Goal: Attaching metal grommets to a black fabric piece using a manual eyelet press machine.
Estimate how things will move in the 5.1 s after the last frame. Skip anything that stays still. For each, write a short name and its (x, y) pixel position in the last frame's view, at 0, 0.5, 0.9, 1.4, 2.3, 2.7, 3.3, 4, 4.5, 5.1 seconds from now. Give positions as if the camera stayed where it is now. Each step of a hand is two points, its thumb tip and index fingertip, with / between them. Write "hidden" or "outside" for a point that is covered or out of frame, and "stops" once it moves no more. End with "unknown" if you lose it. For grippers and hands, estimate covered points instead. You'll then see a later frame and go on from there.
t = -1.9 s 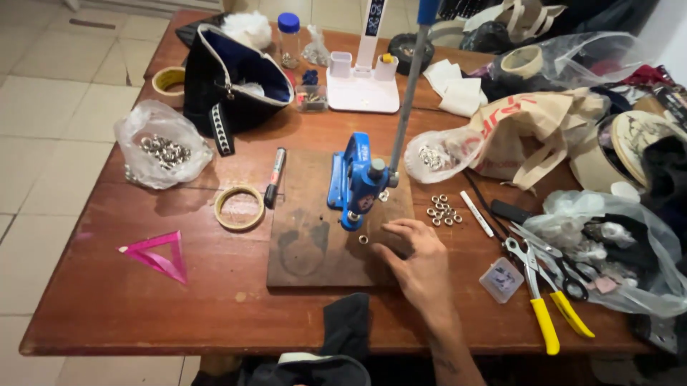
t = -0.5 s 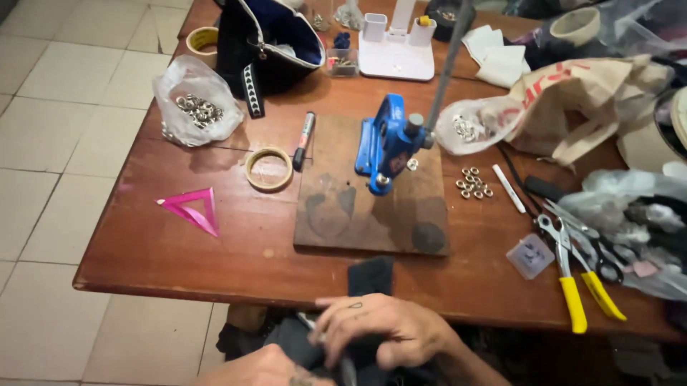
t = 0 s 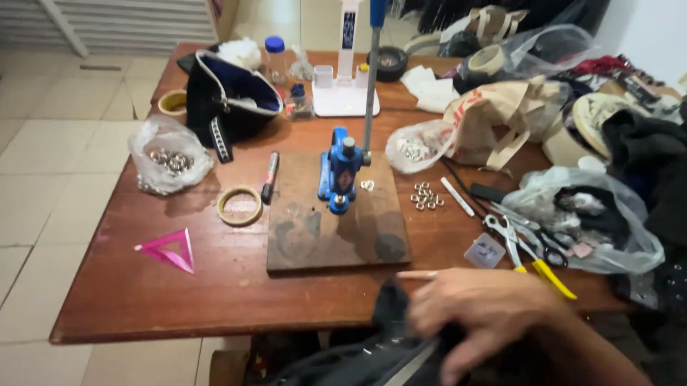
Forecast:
black fabric piece with pale trim: (360, 354) (253, 305) (301, 283) (338, 295) (328, 269) (331, 270) (327, 264) (327, 269) (324, 270) (321, 274)
right hand: (455, 382)/(446, 343) (447, 286)/(456, 281) (400, 246)/(396, 255) (376, 235)/(375, 248) (350, 193)/(350, 198) (345, 191)/(350, 198) (386, 184)/(390, 178) (362, 199)/(353, 186) (368, 193)/(367, 164) (381, 190)/(391, 184)

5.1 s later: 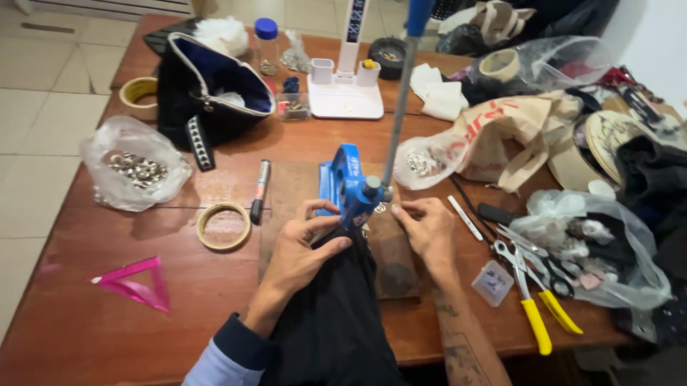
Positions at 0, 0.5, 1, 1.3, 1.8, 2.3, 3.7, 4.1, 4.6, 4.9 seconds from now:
black fabric piece with pale trim: (331, 320) (323, 323) (327, 323) (326, 328) (329, 323) (324, 330) (330, 332) (323, 329) (316, 325) (327, 346)
metal press lever with blue grip: (405, 86) (405, 86) (405, 86) (405, 86) (405, 86) (441, 183) (425, 109) (406, 92) stops
silver grommet: (348, 228) (348, 228) (348, 228) (348, 228) (348, 228) hidden hidden (347, 236) (370, 251) (384, 260)
thin silver washer: (394, 208) (352, 235) (346, 231) (345, 230) (346, 228) hidden hidden hidden hidden hidden
left hand: (351, 245)/(349, 222) (348, 246)/(346, 223) (348, 245)/(349, 221) (349, 248)/(349, 220) (348, 248)/(347, 220) (345, 253)/(346, 233) (347, 248)/(347, 227) (323, 258)/(316, 236) (309, 228)/(308, 237) (316, 284)/(312, 286)
right hand: (392, 210)/(403, 203) (354, 234)/(355, 230) (347, 243)/(352, 233) (347, 246)/(355, 227) (374, 229)/(372, 186) (552, 70)/(508, 129) outside (373, 220)/(364, 213) (362, 215)/(360, 214) (399, 250)/(395, 251)

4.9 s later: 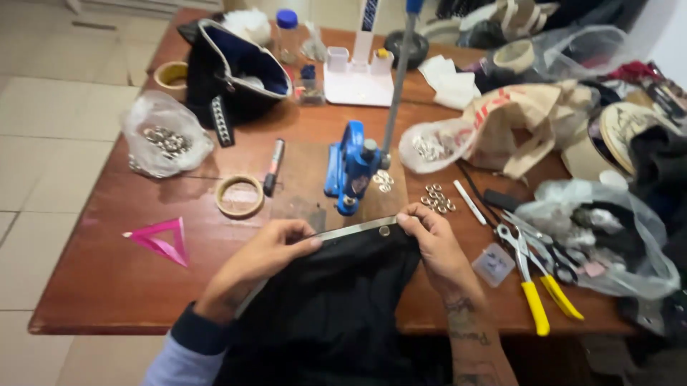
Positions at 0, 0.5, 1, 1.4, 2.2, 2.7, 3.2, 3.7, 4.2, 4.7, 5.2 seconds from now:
black fabric piece with pale trim: (327, 306) (355, 308) (350, 291) (346, 296) (348, 303) (340, 292) (334, 281) stops
silver grommet: (384, 231) (414, 255) (395, 235) stops
silver grommet: hidden hidden (443, 202) (425, 195) (351, 204) hidden hidden hidden hidden hidden hidden
thin silver washer: hidden hidden hidden hidden hidden hidden hidden hidden hidden (385, 190) (396, 198)
left hand: (320, 250)/(316, 252) (320, 235)/(321, 251) (323, 228)/(317, 231) (326, 231)/(321, 229) (347, 238)/(344, 231) (337, 228)/(336, 225) (334, 191)/(331, 192) (336, 198)/(349, 185) (353, 210)/(355, 191) (352, 214)/(354, 197) (351, 217)/(351, 198)
right hand: (398, 222)/(395, 223) (431, 254)/(428, 253) (443, 211)/(447, 201) (424, 201)/(429, 193) (350, 217)/(359, 191) (377, 223)/(374, 223) (364, 193)/(363, 194) (359, 194)/(362, 198) (355, 197)/(359, 196) (392, 197)/(410, 191) (396, 201)/(406, 197)

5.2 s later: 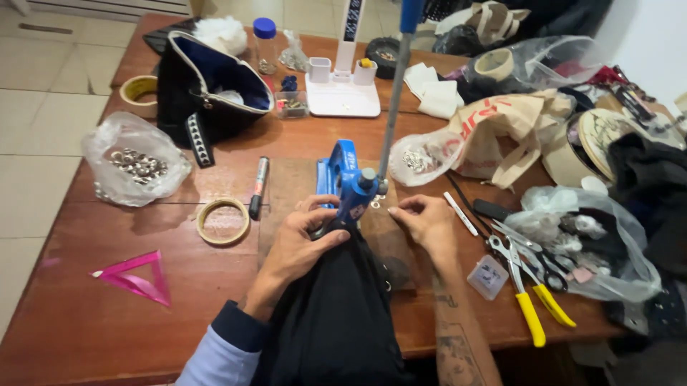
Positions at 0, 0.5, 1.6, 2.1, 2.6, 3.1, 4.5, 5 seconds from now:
black fabric piece with pale trim: (333, 313) (326, 319) (322, 314) (322, 320) (320, 317) (321, 311) (329, 317) (344, 325)
metal press lever with blue grip: (398, 79) (398, 79) (398, 79) (419, 161) (418, 282) (403, 284) (400, 84) (400, 84)
silver grommet: hidden hidden (340, 222) hidden hidden hidden (365, 238) (375, 270)
thin silver washer: (390, 210) (346, 228) (340, 222) hidden hidden hidden hidden hidden
left hand: (347, 239)/(347, 219) (347, 242)/(347, 219) (343, 243)/(344, 219) (340, 246)/(343, 224) (337, 243)/(340, 224) (343, 246)/(342, 225) (320, 238)/(317, 244) (328, 262)/(320, 262)
right hand: (390, 214)/(399, 208) (355, 229)/(344, 223) (368, 223)/(366, 192) (509, 53)/(466, 139) (396, 335)/(413, 355) (399, 328)/(393, 343) (379, 223)/(377, 230) (437, 241)/(438, 230)

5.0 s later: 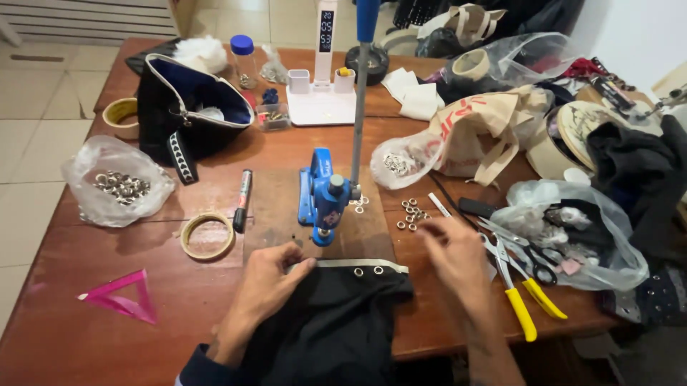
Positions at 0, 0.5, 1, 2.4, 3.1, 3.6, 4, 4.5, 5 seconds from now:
black fabric piece with pale trim: (327, 327) (322, 322) (320, 330) (310, 312) (320, 315) (320, 311) (323, 317) (317, 313) (316, 321)
silver grommet: (412, 226) (398, 222) (324, 230) hidden hidden hidden hidden hidden hidden
thin silver washer: hidden hidden hidden hidden hidden (354, 205) (356, 213) (369, 228) (340, 240)
left hand: (309, 265)/(301, 265) (308, 263)/(303, 264) (309, 265)/(302, 267) (297, 221)/(293, 226) (325, 240)/(323, 221) stops
right hand: (417, 238)/(417, 226) (397, 224)/(397, 217) (324, 235)/(333, 224) (325, 219)/(334, 227) (324, 221)/(329, 226) (360, 208)/(360, 200) (357, 217)/(358, 211) (366, 232)/(381, 222) (346, 228)/(348, 228)

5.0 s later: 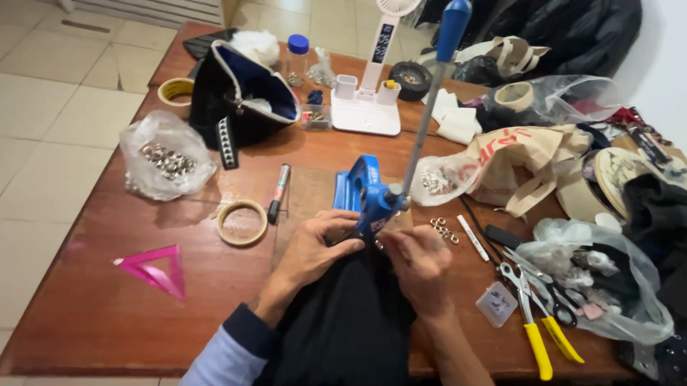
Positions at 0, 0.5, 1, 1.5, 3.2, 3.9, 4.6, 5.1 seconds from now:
black fabric piece with pale trim: (346, 320) (341, 317) (341, 320) (342, 326) (339, 318) (340, 323) (328, 325) (366, 373)
metal press lever with blue grip: (432, 99) (432, 99) (432, 99) (432, 99) (413, 308) (422, 102) stops
silver grommet: hidden hidden hidden hidden hidden hidden (403, 252) (488, 328)
silver grommet: (375, 242) (375, 242) (375, 242) (375, 242) (375, 242) (375, 242) (378, 246) (450, 325)
silver grommet: hidden hidden hidden hidden hidden (358, 237) (357, 245) (423, 329)
thin silver washer: (379, 243) (359, 236) (357, 236) (359, 241) hidden hidden hidden hidden
left hand: (361, 243)/(363, 225) (360, 248)/(362, 226) (361, 248)/(363, 224) (360, 249)/(361, 227) (351, 249)/(354, 228) (357, 260)/(349, 211) (320, 225)/(318, 235) (329, 313)/(323, 321)
right hand: (385, 233)/(389, 233) (360, 239)/(364, 234) (354, 243)/(359, 226) (354, 244)/(365, 234) (395, 351)/(402, 364) (428, 151)/(404, 145) (380, 239)/(381, 245) (489, 316)/(487, 319)

